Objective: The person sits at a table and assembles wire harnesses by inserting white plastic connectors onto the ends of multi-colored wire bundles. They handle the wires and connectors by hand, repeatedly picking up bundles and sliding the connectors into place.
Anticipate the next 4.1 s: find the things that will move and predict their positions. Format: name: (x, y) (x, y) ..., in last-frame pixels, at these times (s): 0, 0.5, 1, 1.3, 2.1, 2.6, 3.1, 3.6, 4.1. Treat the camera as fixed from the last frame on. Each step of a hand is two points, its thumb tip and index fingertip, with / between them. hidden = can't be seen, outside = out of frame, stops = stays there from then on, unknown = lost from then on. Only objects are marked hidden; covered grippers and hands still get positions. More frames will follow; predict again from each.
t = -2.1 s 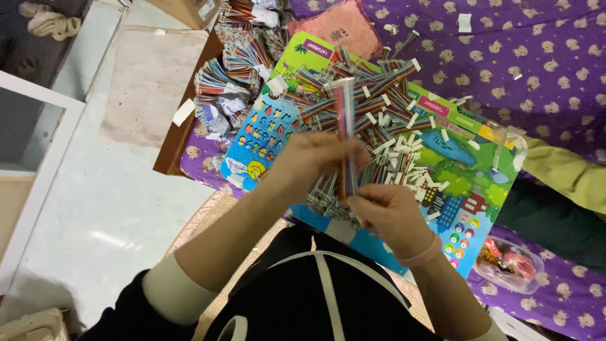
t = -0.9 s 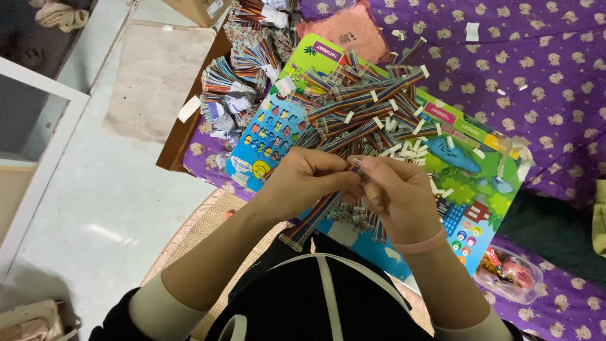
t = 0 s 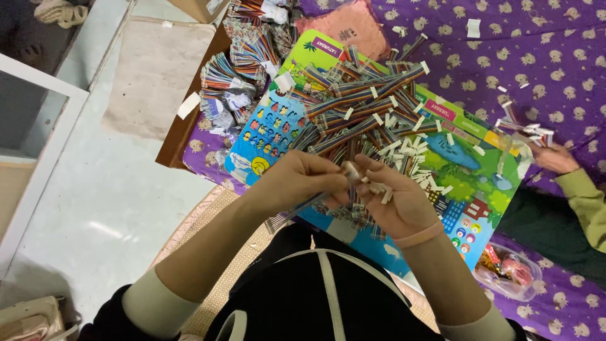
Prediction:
multicolored ribbon cable: (311, 199) (309, 213) (298, 209) (299, 209) (300, 210) (300, 211) (299, 210) (301, 206) (302, 203)
small white plastic connector: hidden (354, 189) (356, 197) stops
handful of white plastic connectors: (381, 190) (375, 214) (386, 216) (387, 218) (394, 218) (395, 219) (395, 223) (397, 222) hidden
left hand: (348, 181)/(352, 183) (348, 200)/(353, 200) (339, 209)/(342, 210) (343, 210)/(346, 212) (347, 213)/(346, 213) (345, 211)/(345, 212) (344, 209)/(347, 210) (343, 206)/(345, 209) (346, 201)/(349, 205)
right hand: (369, 173)/(358, 156) (357, 191)/(344, 181) (362, 196)/(348, 184) (370, 201)/(356, 189) (368, 197)/(357, 184) (368, 198)/(354, 185) (365, 201)/(354, 186) (366, 202)/(356, 188) (367, 200)/(358, 190)

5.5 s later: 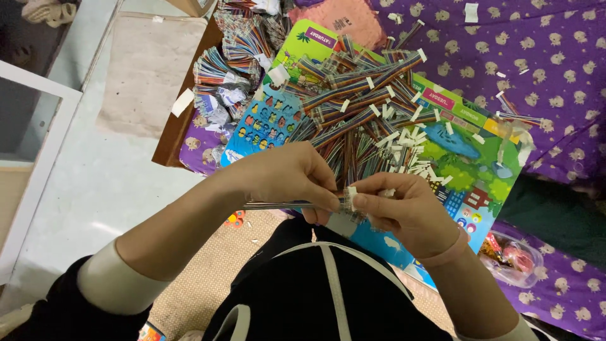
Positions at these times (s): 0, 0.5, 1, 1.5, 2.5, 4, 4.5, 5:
multicolored ribbon cable: hidden hidden hidden hidden hidden (376, 174) (374, 148) (340, 167)
left hand: (336, 203)/(343, 203) (336, 200)/(343, 202) (339, 202)/(344, 202) (337, 204)/(342, 204) (341, 206)/(332, 224) (382, 182)/(381, 189) (391, 189)/(393, 194) (362, 127)/(368, 133)
right hand: (360, 200)/(350, 189) (358, 196)/(350, 191) (356, 200)/(348, 194) (356, 200)/(348, 196) (350, 198)/(345, 194) (382, 193)/(397, 212) (375, 198)/(365, 194) (348, 211)/(344, 216)

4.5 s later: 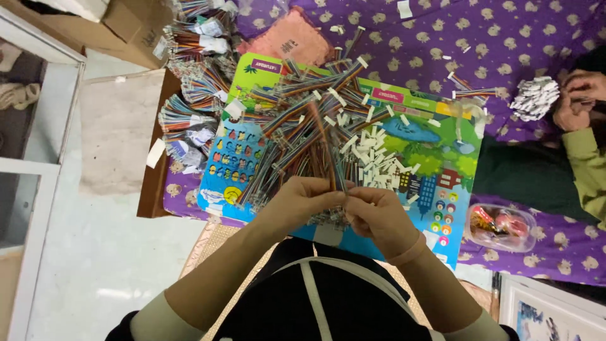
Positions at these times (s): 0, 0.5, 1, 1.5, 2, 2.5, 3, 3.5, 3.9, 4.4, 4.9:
multicolored ribbon cable: (330, 156) (292, 185) (283, 221) (277, 218) (281, 217) (268, 222) (272, 211) (270, 215) (271, 216) (264, 212) (272, 225)
left hand: (348, 193)/(354, 196) (301, 143)/(311, 147) (308, 193)/(312, 201) (305, 180)/(298, 202) (303, 183)/(307, 193) (299, 188)/(300, 197) (299, 181)/(305, 189) (299, 185)/(303, 188) (299, 184)/(304, 185) (290, 181)/(296, 181) (298, 203)/(303, 204)
right hand: (347, 202)/(337, 200) (317, 222)/(315, 228) (318, 165)/(303, 163) (299, 156)/(288, 157) (305, 156)/(293, 165) (292, 160)/(284, 179) (310, 157)/(303, 178) (310, 160)/(306, 187) (299, 158)/(308, 200) (329, 158)/(303, 161) (313, 187)/(298, 177)

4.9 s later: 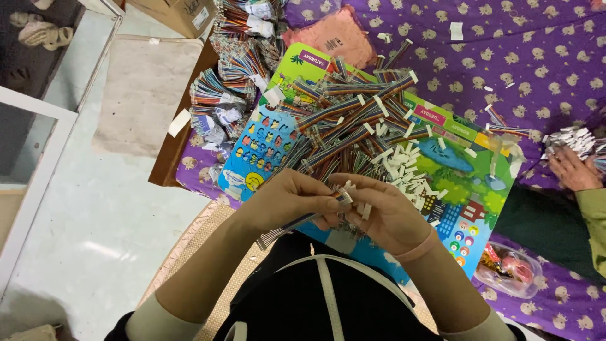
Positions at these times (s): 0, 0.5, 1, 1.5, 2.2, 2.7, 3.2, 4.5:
multicolored ribbon cable: (303, 220) (302, 222) (297, 215) (297, 212) (294, 214) (294, 219) (334, 199) hidden
small white plastic connector: (347, 195) (347, 202) (353, 202) (352, 202) (349, 203) (352, 209) (350, 196) hidden
large bunch of ribbon cables with white connectors: (355, 100) (355, 100) (355, 100) (355, 100) (355, 100) (355, 100) (355, 100) (379, 100)
left hand: (338, 204)/(342, 206) (338, 212)/(345, 210) (338, 211)/(343, 211) (338, 210)/(341, 212) (336, 209)/(340, 213) (333, 216)/(339, 221) (337, 205)/(334, 221) (362, 144)/(390, 76)
right hand: (349, 191)/(334, 178) (346, 203)/(335, 199) (362, 198)/(348, 190) (362, 200)/(347, 192) (357, 204)/(346, 195) (355, 210)/(347, 207) (354, 199)/(348, 197) (424, 183)/(407, 187)

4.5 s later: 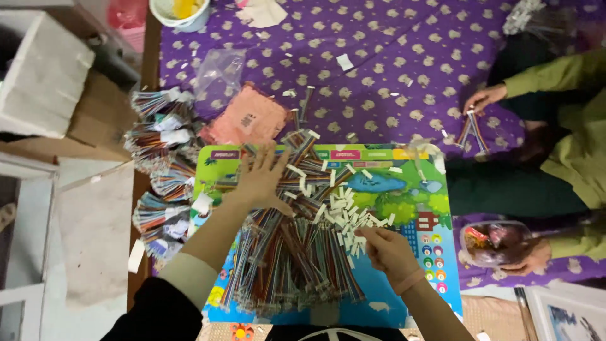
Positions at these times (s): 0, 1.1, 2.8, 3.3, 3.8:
large bunch of ribbon cables with white connectors: (289, 170) (305, 144) (406, 121) (393, 124) (393, 124)
small bunch of ribbon cables with white connectors: (305, 203) (305, 203) hidden hidden (292, 199)
left hand: (293, 216)/(288, 147) (291, 178)/(281, 167) (394, 125)/(393, 110) (382, 99)/(381, 87) (303, 196)/(320, 155)
right hand: (363, 226)/(353, 234) (395, 227)/(397, 229) unknown

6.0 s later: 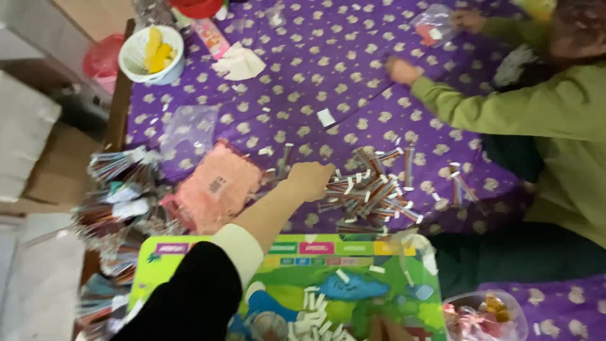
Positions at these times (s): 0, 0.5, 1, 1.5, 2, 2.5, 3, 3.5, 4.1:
small bunch of ribbon cables with white connectors: (339, 188) (339, 206) stops
handful of white plastic connectors: hidden hidden hidden hidden hidden outside outside outside (360, 339)
left hand: (320, 192)/(327, 170) (276, 262)/(276, 236) outside outside outside outside outside outside outside

